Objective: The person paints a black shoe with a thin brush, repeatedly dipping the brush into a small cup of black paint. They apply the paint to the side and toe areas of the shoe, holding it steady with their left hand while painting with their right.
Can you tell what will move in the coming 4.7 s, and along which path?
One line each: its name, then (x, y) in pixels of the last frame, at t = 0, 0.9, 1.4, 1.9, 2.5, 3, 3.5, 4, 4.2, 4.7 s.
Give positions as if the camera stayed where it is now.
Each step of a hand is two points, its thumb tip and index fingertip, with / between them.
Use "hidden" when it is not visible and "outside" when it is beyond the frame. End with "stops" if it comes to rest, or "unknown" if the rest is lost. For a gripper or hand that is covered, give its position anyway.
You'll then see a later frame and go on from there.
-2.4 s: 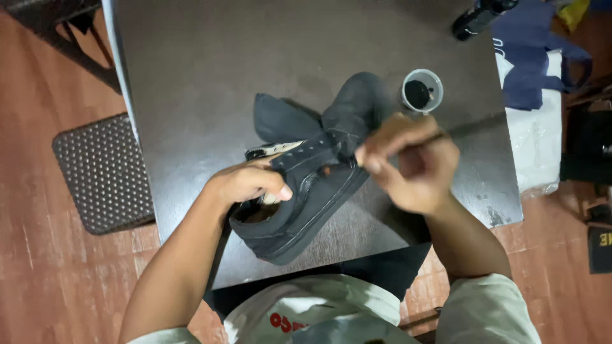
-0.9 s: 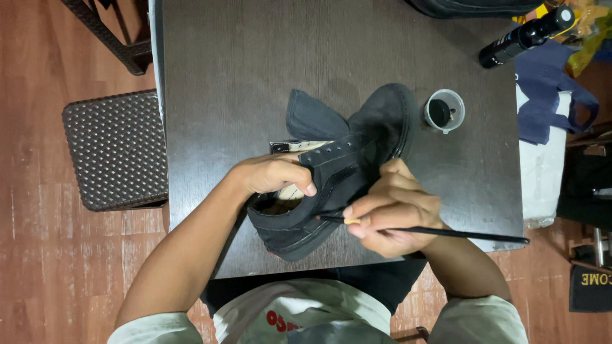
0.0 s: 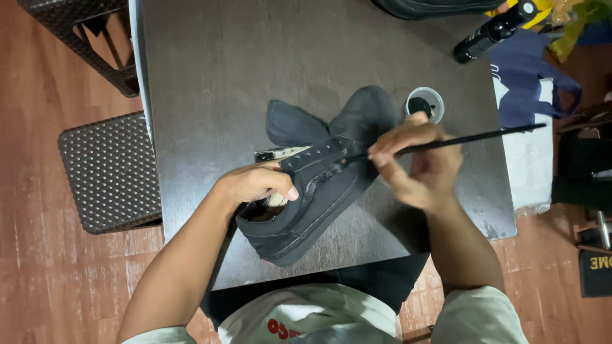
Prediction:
black unlaced sneaker: (320, 180) (293, 152) (291, 150) (302, 150) (318, 151) stops
thin black paintbrush: (442, 143) (511, 75) (477, 71) (498, 74) (402, 225) (386, 226) (392, 221) (395, 214) (390, 207) (398, 197)
left hand: (279, 202)/(295, 194) (265, 177)/(280, 154) (282, 169)/(292, 162) (292, 167)/(292, 175) (298, 172)/(310, 164) (298, 169)/(310, 164) (297, 169)/(305, 167) (294, 176)/(301, 173) (297, 171)/(303, 169) (298, 174)/(307, 169)
right hand: (368, 153)/(384, 149) (459, 91)/(471, 87) (437, 99)/(442, 87) (453, 92)/(462, 82) (337, 221)/(350, 225) (325, 220)/(337, 223) (327, 214)/(340, 223) (328, 215)/(342, 219) (323, 212)/(332, 212) (329, 206)/(341, 209)

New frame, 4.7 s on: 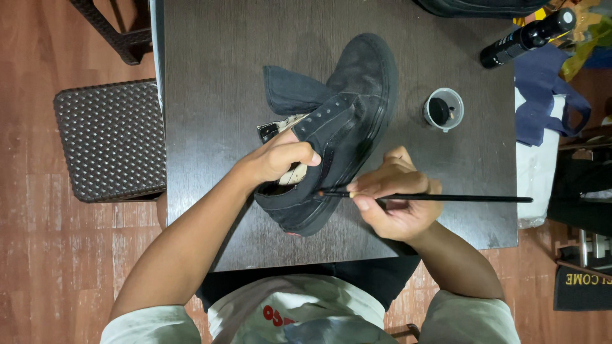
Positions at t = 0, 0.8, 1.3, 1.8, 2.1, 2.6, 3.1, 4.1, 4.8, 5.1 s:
black unlaced sneaker: (335, 140) (335, 140) (332, 139) (335, 140) (335, 139) (334, 139) (334, 141) (344, 163) stops
thin black paintbrush: (425, 197) (436, 178) (439, 174) (420, 210) (404, 218) (414, 215) (415, 213) (527, 154) (456, 194) (456, 199)
left hand: (312, 163)/(322, 158) (309, 161)/(324, 155) (308, 159)/(323, 153) (310, 159)/(323, 153) (313, 161)/(328, 153) (307, 158)/(325, 149) (309, 159)/(323, 153) (335, 187)/(324, 174) (330, 187)/(306, 190) (332, 185)/(307, 190)
right hand: (351, 199)/(360, 203) (366, 177)/(382, 176) (371, 176)/(387, 174) (348, 209)/(353, 213) (338, 212)/(351, 213) (346, 211)/(354, 215) (346, 210)/(357, 211) (472, 150)/(498, 151) (376, 202)/(399, 196) (376, 205)/(391, 200)

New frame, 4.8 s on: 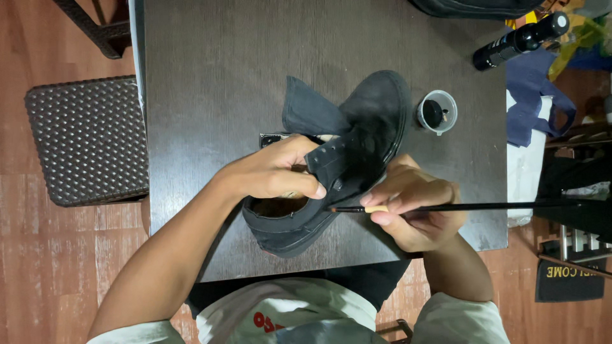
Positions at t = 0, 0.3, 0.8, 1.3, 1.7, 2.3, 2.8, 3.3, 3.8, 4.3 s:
thin black paintbrush: (454, 206) (454, 213) (462, 205) (465, 203) (475, 189) (473, 160) (472, 143) (460, 150) (454, 161) (455, 158)
left hand: (323, 197)/(298, 200) (325, 195)/(298, 200) (326, 198)/(300, 203) (332, 196)/(304, 201) (327, 199)/(302, 203) (335, 210)/(322, 198) (327, 205)/(323, 201) (327, 203)/(314, 200) (316, 196)/(307, 193) (313, 197)/(302, 192)
right hand: (371, 214)/(394, 208) (371, 217)/(387, 212) (377, 211)/(392, 209) (377, 205)/(398, 203) (390, 193)/(408, 188) (400, 180)/(417, 169) (395, 163)/(416, 150) (387, 164)/(406, 156) (376, 170)/(395, 165) (381, 162)/(395, 158)

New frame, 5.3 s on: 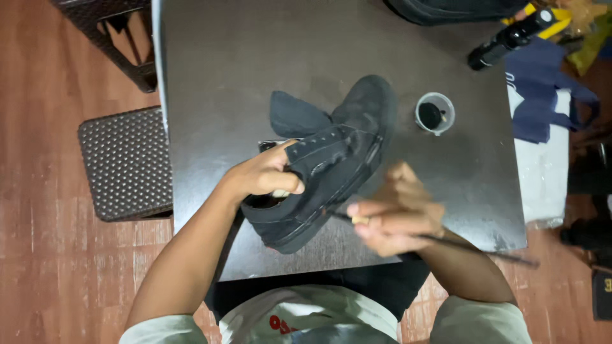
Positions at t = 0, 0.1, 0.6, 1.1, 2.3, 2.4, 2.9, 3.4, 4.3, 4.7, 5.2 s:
thin black paintbrush: (429, 238) (406, 254) (416, 234) (422, 219) (394, 259) (379, 264) (386, 260) (390, 258) (398, 254) (399, 245) (406, 224)
left hand: (299, 196)/(301, 186) (299, 198)/(300, 189) (303, 194)/(300, 187) (303, 195)/(297, 190) (307, 193)/(299, 188) (310, 191)/(299, 186) (311, 189)/(301, 184) (310, 189)/(298, 187) (305, 184)/(298, 181) (293, 189)/(302, 176) (287, 189)/(297, 178)
right hand: (358, 216)/(363, 227) (339, 240)/(345, 246) (346, 216)/(358, 224) (354, 206)/(363, 214) (329, 234)/(337, 245) (322, 235)/(329, 245) (324, 238)/(332, 248) (327, 235)/(337, 246) (335, 231)/(342, 236) (334, 221)/(337, 231) (345, 207)/(348, 219)

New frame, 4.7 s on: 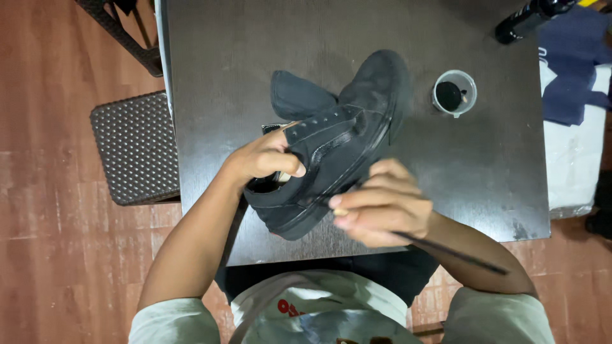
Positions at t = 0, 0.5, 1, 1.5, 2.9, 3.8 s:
black unlaced sneaker: (332, 150) (329, 149) (331, 149) (329, 152) (316, 140) (336, 164)
thin black paintbrush: (409, 237) (418, 215) (430, 194) (464, 160) (524, 57) (508, 121)
left hand: (300, 174)/(309, 161) (294, 175)/(305, 163) (296, 175)/(308, 163) (299, 169)/(311, 158) (313, 157)/(328, 131) (315, 173)/(330, 141)
right hand: (340, 210)/(343, 221) (352, 196)/(356, 208) (359, 181)/(368, 192) (386, 149)/(395, 150) (476, 83)/(486, 72) (435, 129)/(453, 126)

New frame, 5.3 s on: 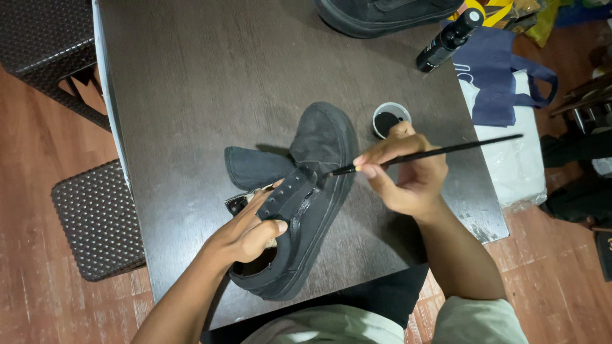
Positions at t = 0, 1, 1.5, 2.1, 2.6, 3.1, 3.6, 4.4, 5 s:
thin black paintbrush: (424, 155) (395, 127) (399, 127) (401, 173) (396, 177) (401, 176) (403, 189) (416, 178) (404, 187)
right hand: (361, 163)/(375, 162) (350, 144)/(359, 141) (352, 140)/(362, 138) (341, 187)/(354, 184) (337, 189)/(350, 186) (343, 185)/(350, 192) (343, 194)/(351, 202) (351, 181)/(358, 181) (343, 196)/(353, 201)

